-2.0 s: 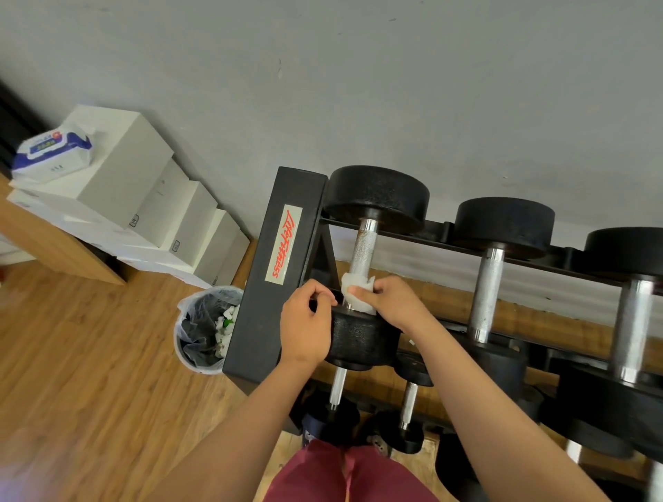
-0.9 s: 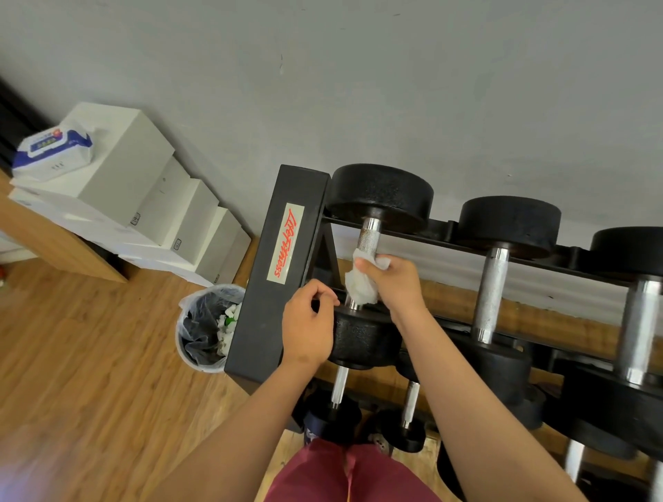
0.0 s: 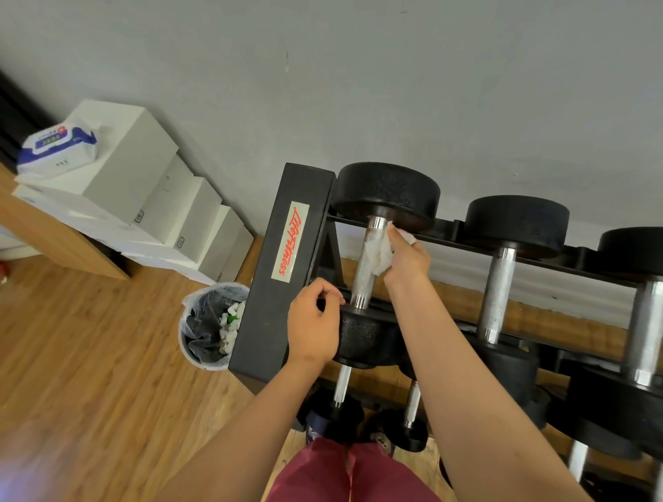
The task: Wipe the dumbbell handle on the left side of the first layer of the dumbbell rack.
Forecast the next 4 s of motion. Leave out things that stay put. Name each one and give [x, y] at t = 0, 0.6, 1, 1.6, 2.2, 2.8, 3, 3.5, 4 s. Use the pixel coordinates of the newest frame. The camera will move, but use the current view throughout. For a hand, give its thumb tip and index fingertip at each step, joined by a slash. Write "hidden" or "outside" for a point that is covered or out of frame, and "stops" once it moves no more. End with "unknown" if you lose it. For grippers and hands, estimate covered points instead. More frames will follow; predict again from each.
white wet wipe: [379, 250] [380, 268] [372, 298] [364, 298] [366, 240] [383, 238] stops
left hand: [331, 292]/[343, 302] [330, 293]/[343, 302] [333, 293]/[343, 301] [367, 315]/[366, 286] [337, 241]/[332, 231] [384, 221]/[389, 235] [375, 222]/[381, 230] [368, 219]/[381, 237] [382, 224]/[386, 233]
right hand: [387, 225]/[386, 230] [382, 261]/[374, 266] [375, 300]/[373, 307] [356, 309]/[363, 285] [370, 242]/[369, 245] [374, 295]/[368, 288] [376, 298]/[365, 295] stops

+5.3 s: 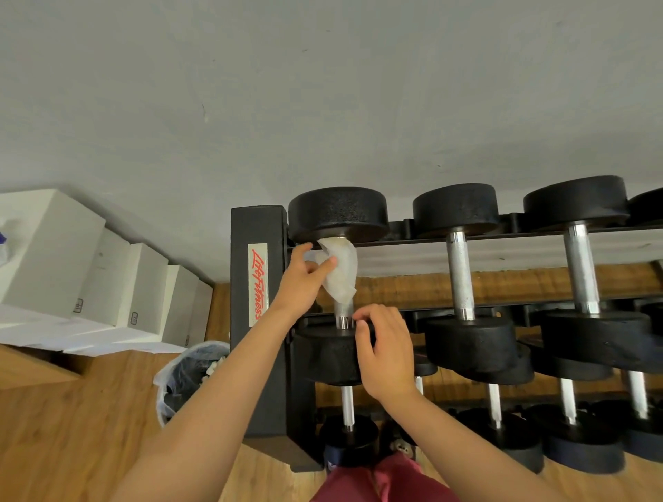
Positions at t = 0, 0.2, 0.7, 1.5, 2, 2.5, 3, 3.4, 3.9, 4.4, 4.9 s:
white wet wipe: [340, 268] [341, 266] [340, 269] [341, 270] [341, 282] [333, 292] [333, 287] [335, 273] [338, 284] [329, 304] [329, 309]
left hand: [333, 257]/[318, 243] [349, 243]/[341, 242] [341, 244]/[343, 252] [341, 246]/[334, 247] [347, 261]/[347, 264] [339, 266]/[329, 294] [330, 265]/[333, 270] [330, 248]/[335, 255] [343, 264]/[329, 285] [345, 305]/[334, 311] [347, 320]/[341, 322]

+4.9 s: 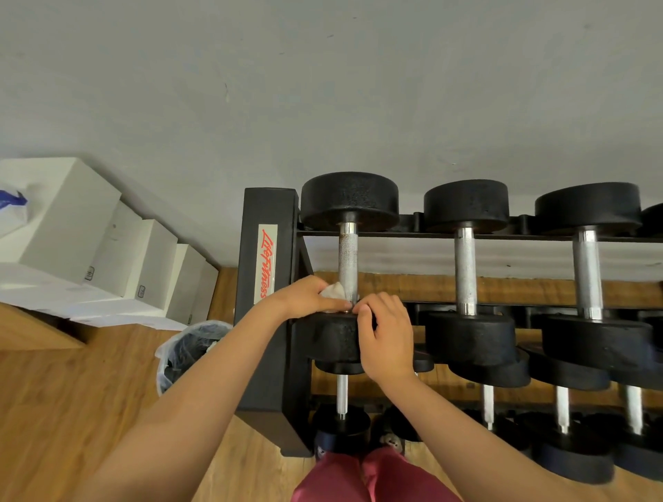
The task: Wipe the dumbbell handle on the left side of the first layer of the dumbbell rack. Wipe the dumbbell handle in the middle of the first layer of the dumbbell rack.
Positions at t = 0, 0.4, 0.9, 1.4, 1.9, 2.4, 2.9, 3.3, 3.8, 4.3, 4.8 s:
white wet wipe: [334, 293] [340, 295] [327, 295] [333, 287] [346, 286] [334, 295] [438, 334] [557, 335] [551, 160] [508, 198] [489, 201]
left hand: [350, 304]/[344, 306] [339, 307]/[331, 308] [343, 302]/[333, 303] [346, 279]/[337, 292] [356, 265]/[345, 283] [330, 296]/[330, 294] [460, 325]/[459, 315] [558, 359]/[538, 311] [456, 294]/[449, 290] [461, 298]/[454, 293] [457, 300]/[456, 296]
right hand: [366, 301]/[356, 314] [367, 303]/[357, 315] [368, 302]/[357, 313] [369, 303]/[358, 313] [369, 303]/[360, 314] [366, 304]/[358, 315] [456, 327]/[449, 302] [547, 326]/[546, 320] [547, 156]/[541, 152] [504, 224]/[507, 195] [500, 237]/[483, 207]

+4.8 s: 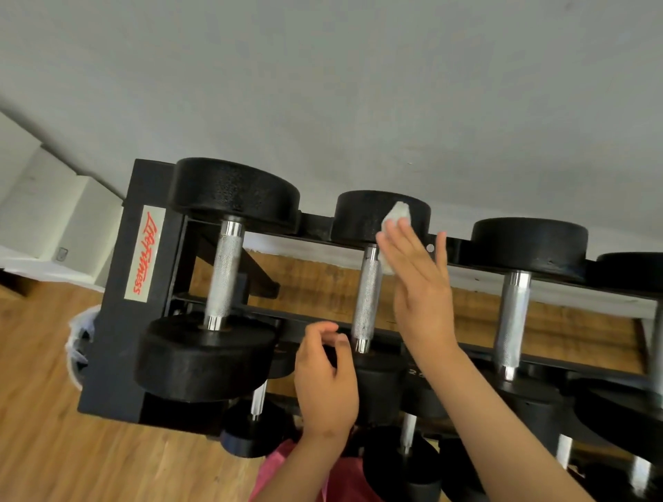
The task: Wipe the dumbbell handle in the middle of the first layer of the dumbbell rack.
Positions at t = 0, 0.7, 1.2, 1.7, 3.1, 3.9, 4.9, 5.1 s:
white wet wipe: [396, 221] [421, 225] [453, 372] [335, 372] [374, 342] [366, 337] [375, 339] [369, 334]
left hand: [340, 334]/[341, 329] [340, 334]/[340, 332] [327, 346]/[348, 351] [323, 352]/[342, 351] [327, 338]/[342, 340] stops
right hand: [403, 267]/[386, 227] [417, 267]/[414, 223] [462, 385]/[457, 352] [329, 423]/[319, 371] [367, 344]/[371, 350] [359, 345]/[365, 339] [365, 342]/[365, 333] [360, 335]/[364, 329]

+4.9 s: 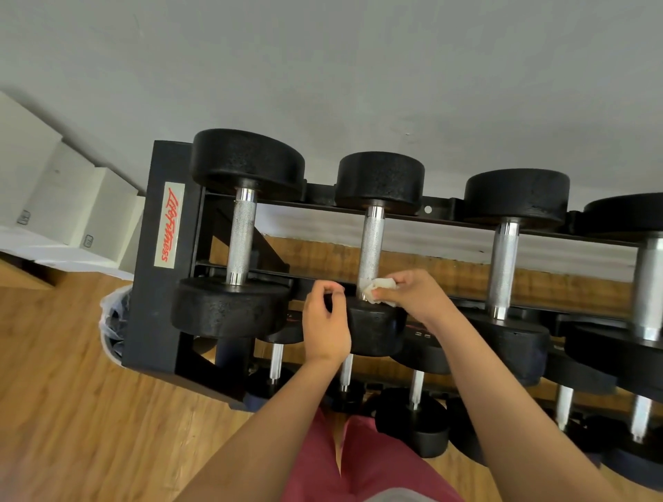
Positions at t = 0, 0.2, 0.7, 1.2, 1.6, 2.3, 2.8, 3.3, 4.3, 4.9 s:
white wet wipe: [379, 289] [374, 284] [374, 276] [381, 274] [374, 272] [374, 269] [367, 261] [366, 247] [377, 229] [376, 266]
right hand: [370, 291]/[370, 285] [365, 285]/[369, 282] [370, 276]/[373, 269] [375, 272]/[376, 268] [373, 272]/[377, 264] [378, 260]/[375, 259] [372, 250]/[371, 247] [372, 230]/[372, 227] [384, 220]/[378, 224] [381, 252]/[378, 257]

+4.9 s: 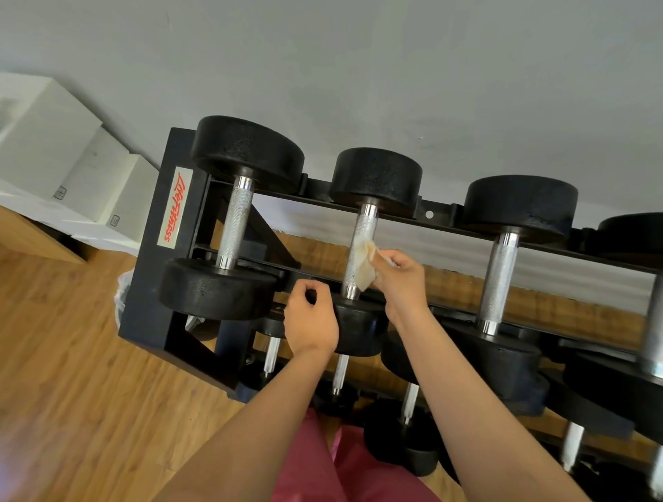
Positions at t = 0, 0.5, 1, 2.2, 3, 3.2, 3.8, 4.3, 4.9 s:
white wet wipe: [364, 265] [363, 267] [377, 285] [347, 275] [353, 280] [343, 277] [348, 249] [359, 264] [350, 236]
left hand: [317, 282]/[324, 287] [316, 282]/[322, 288] [323, 282]/[327, 284] [342, 279]/[348, 284] [358, 293]/[358, 281] [351, 275]/[341, 282] [356, 247]/[364, 250] [368, 260]/[369, 257] [357, 232]/[359, 241]
right hand: [370, 251]/[366, 256] [363, 266]/[366, 265] [367, 285]/[374, 286] [369, 280]/[364, 277] [379, 286]/[373, 279] [379, 286]/[372, 280] [378, 283]/[371, 278] [375, 282]/[367, 280] [374, 281]/[364, 282]

